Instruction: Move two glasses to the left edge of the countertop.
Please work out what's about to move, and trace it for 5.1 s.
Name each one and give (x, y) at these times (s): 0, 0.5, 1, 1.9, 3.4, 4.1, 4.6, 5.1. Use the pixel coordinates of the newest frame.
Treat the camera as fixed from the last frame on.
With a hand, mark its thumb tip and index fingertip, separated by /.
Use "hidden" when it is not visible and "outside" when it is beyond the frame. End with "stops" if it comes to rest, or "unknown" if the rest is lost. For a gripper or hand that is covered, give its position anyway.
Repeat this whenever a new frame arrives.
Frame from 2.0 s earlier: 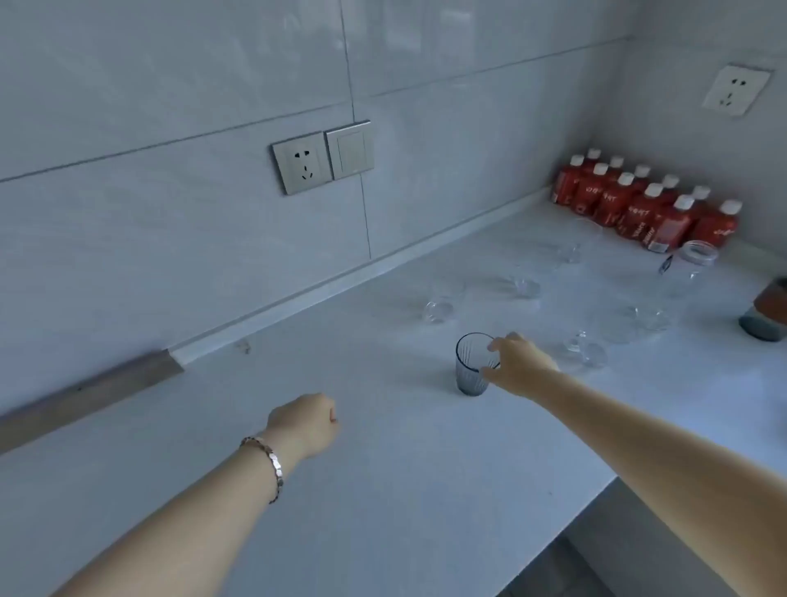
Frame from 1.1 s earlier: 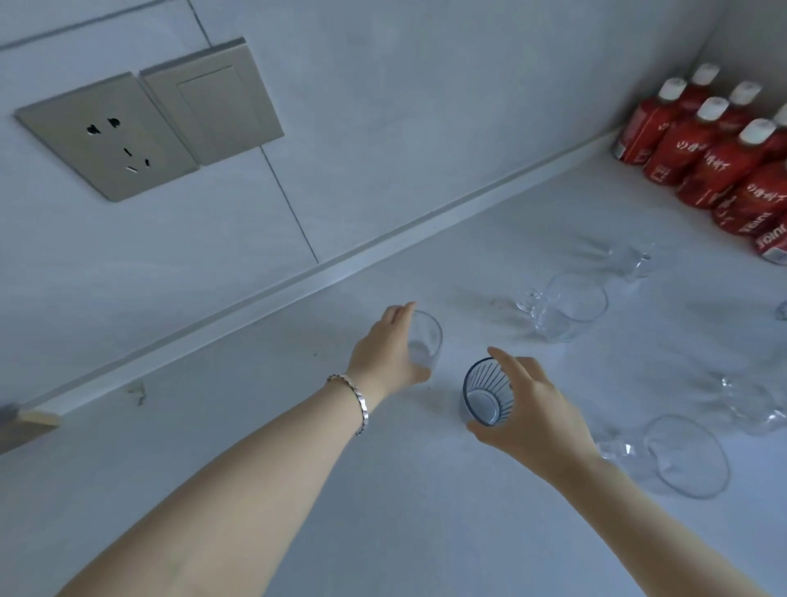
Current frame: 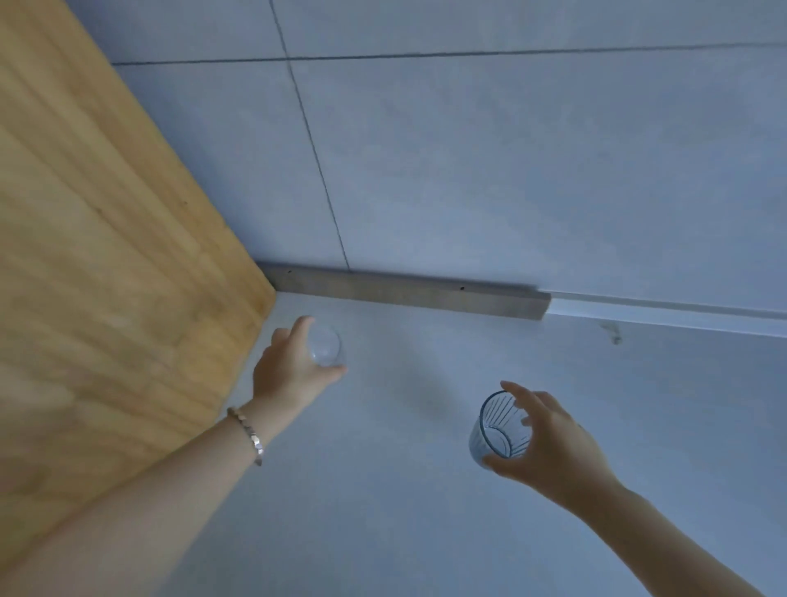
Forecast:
smoky gray ribbed glass: (499, 431) (373, 337) (330, 296) hidden hidden (327, 300) stops
clear glass mug: (325, 346) (289, 295) (288, 301) hidden hidden (280, 301) stops
clear glass mug: outside outside outside outside outside (714, 527) (382, 381) (385, 308)
clear glass mug: outside outside outside outside outside outside (580, 503) (508, 414)
left hand: (347, 370)/(317, 329) (305, 301)/(282, 274) (290, 319)/(274, 273) (726, 505)/(726, 509) outside (779, 584)/(716, 495) (406, 407)/(377, 363) (408, 322)/(388, 296)
right hand: (478, 458)/(496, 377) (347, 352)/(368, 299) (313, 318)/(342, 261) outside outside outside (574, 535)/(544, 440) (509, 444)/(485, 375)

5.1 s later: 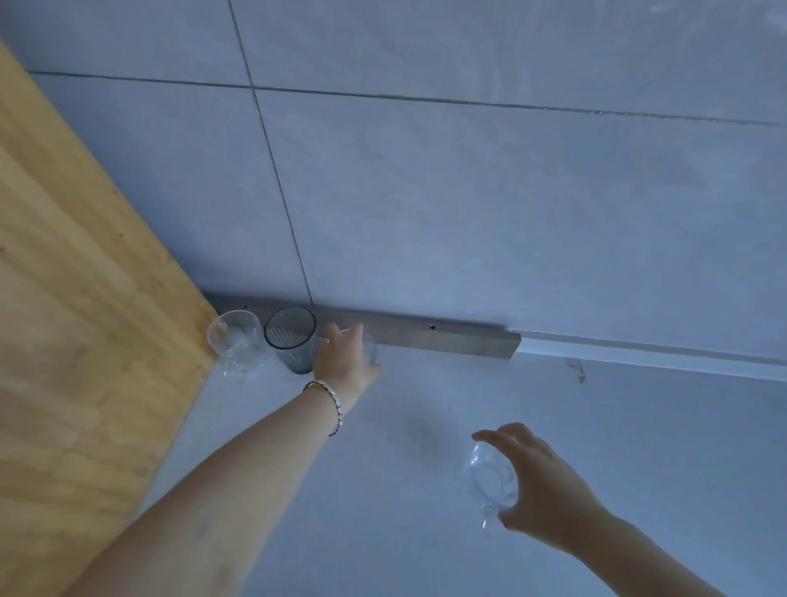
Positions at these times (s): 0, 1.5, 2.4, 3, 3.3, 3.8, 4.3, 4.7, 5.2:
clear glass mug: (493, 476) (403, 352) stops
clear glass mug: outside outside outside outside outside outside (640, 551) (431, 526) (355, 483)
clear glass mug: outside outside outside outside outside outside outside (603, 560) (457, 360)
left hand: (381, 365)/(359, 336) (425, 434)/(423, 437) outside outside outside outside outside/(742, 558) outside/(450, 524) (393, 530)/(346, 452)
right hand: (494, 506)/(466, 428) (513, 489)/(512, 460) outside outside outside outside outside outside/(603, 496) (446, 382)/(464, 341)

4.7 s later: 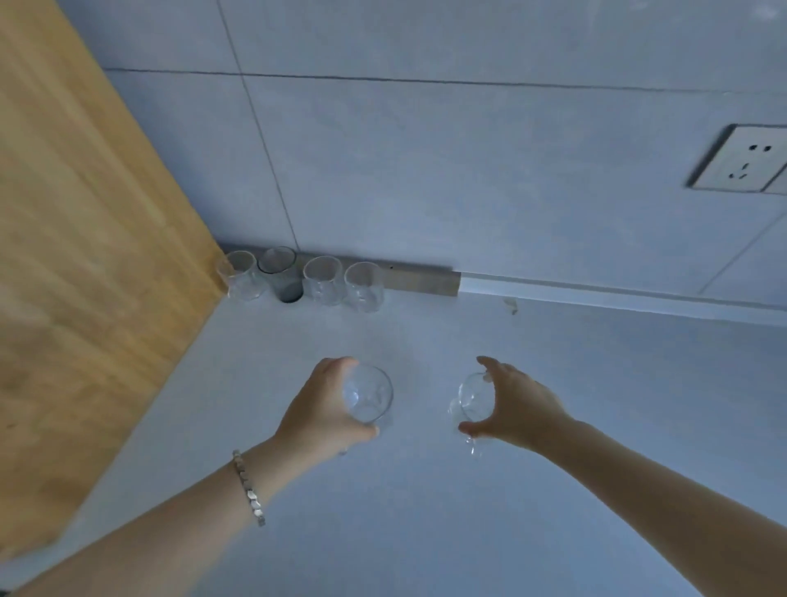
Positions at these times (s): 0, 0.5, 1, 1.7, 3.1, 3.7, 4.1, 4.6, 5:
clear glass mug: (366, 395) (315, 346) (264, 358) (210, 319) hidden hidden hidden hidden hidden
clear glass mug: (475, 400) (402, 290) stops
left hand: (374, 427)/(359, 361) (327, 373)/(302, 333) (277, 386)/(261, 351) (216, 344)/(216, 314) outside outside outside outside outside
right hand: (455, 426)/(475, 355) (388, 301)/(408, 275) (398, 313)/(401, 278) (340, 378)/(348, 366) outside outside outside outside outside

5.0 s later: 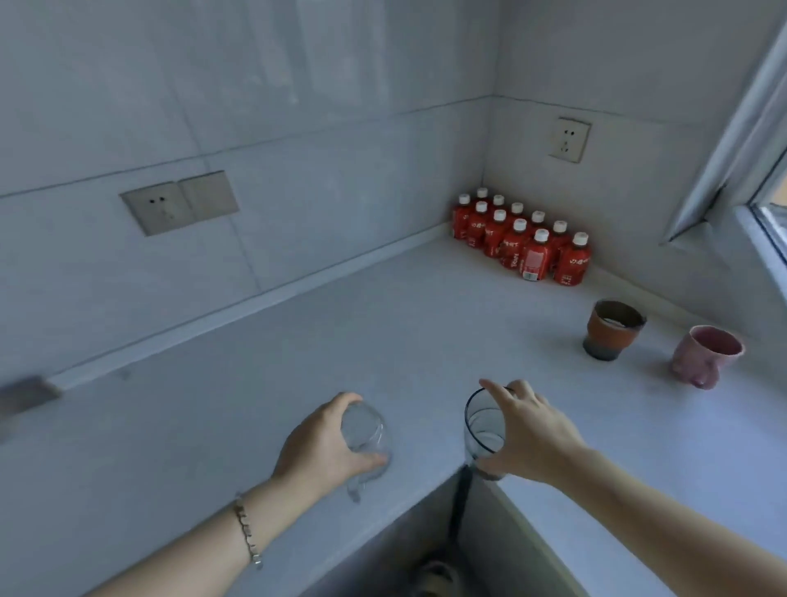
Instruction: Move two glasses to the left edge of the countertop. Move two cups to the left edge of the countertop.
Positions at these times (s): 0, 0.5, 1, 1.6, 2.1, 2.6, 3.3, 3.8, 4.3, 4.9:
clear glass mug with black logo: (365, 441) outside outside outside outside outside stops
wide smoky gray tumbler: (487, 432) (99, 583) outside outside outside outside stops
dark glass cup with orange band: (612, 330) (612, 330) (612, 330) (612, 330) (612, 330) (612, 330) (612, 330) (612, 330) (613, 328) (574, 322)
pink ceramic mug: (705, 356) (705, 356) (705, 356) (705, 356) (705, 356) (705, 356) (705, 356) (705, 356) (705, 356) (677, 360)
left hand: (394, 460)/(369, 406) outside outside outside outside outside (390, 441)/(392, 437) (548, 374)/(539, 355) (631, 336)/(609, 294) (589, 327)/(579, 289)
right hand: (474, 456)/(475, 369) outside/(70, 511) outside outside outside outside (553, 506)/(562, 492) (684, 449)/(682, 443) (664, 364)/(679, 354) (655, 355)/(716, 332)

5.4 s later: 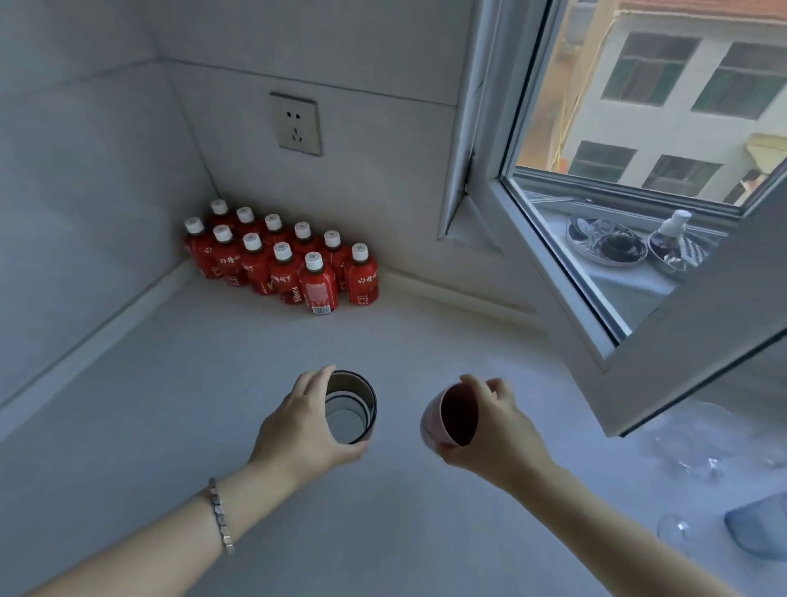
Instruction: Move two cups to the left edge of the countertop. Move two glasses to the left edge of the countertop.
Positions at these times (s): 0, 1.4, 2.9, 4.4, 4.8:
clear faceted glass mug: (689, 542) (689, 542) (689, 542) (689, 542) (682, 577)

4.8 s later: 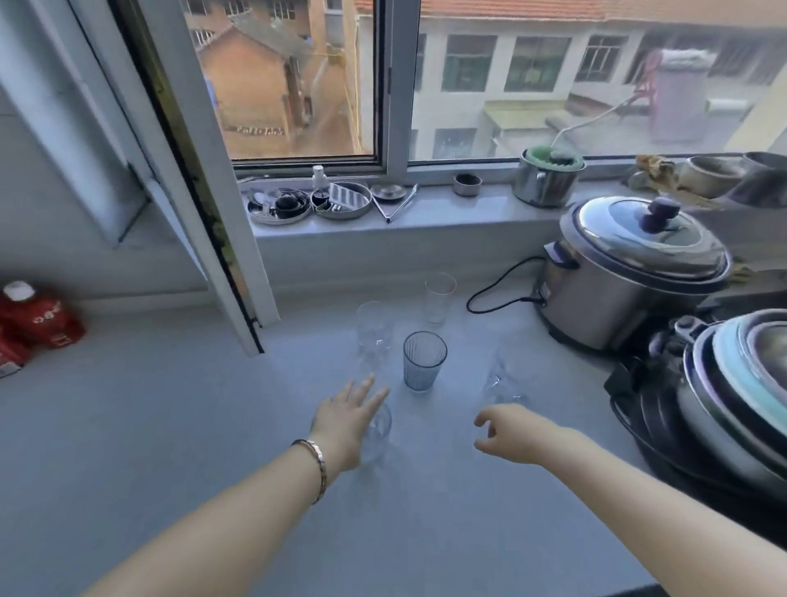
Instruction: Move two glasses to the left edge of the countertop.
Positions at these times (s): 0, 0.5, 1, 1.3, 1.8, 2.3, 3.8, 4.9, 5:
clear faceted glass mug: (373, 428) (373, 417) (336, 510) outside hidden hidden hidden hidden hidden
blue-gray ribbed glass: (423, 361) (422, 356) (391, 392) (280, 586) hidden hidden hidden hidden hidden
left hand: (360, 447)/(385, 379) (378, 443)/(361, 389) (358, 516)/(287, 480) outside unknown
right hand: (474, 438)/(474, 418) (423, 370)/(415, 318) (399, 411)/(366, 363) outside/(207, 580) unknown

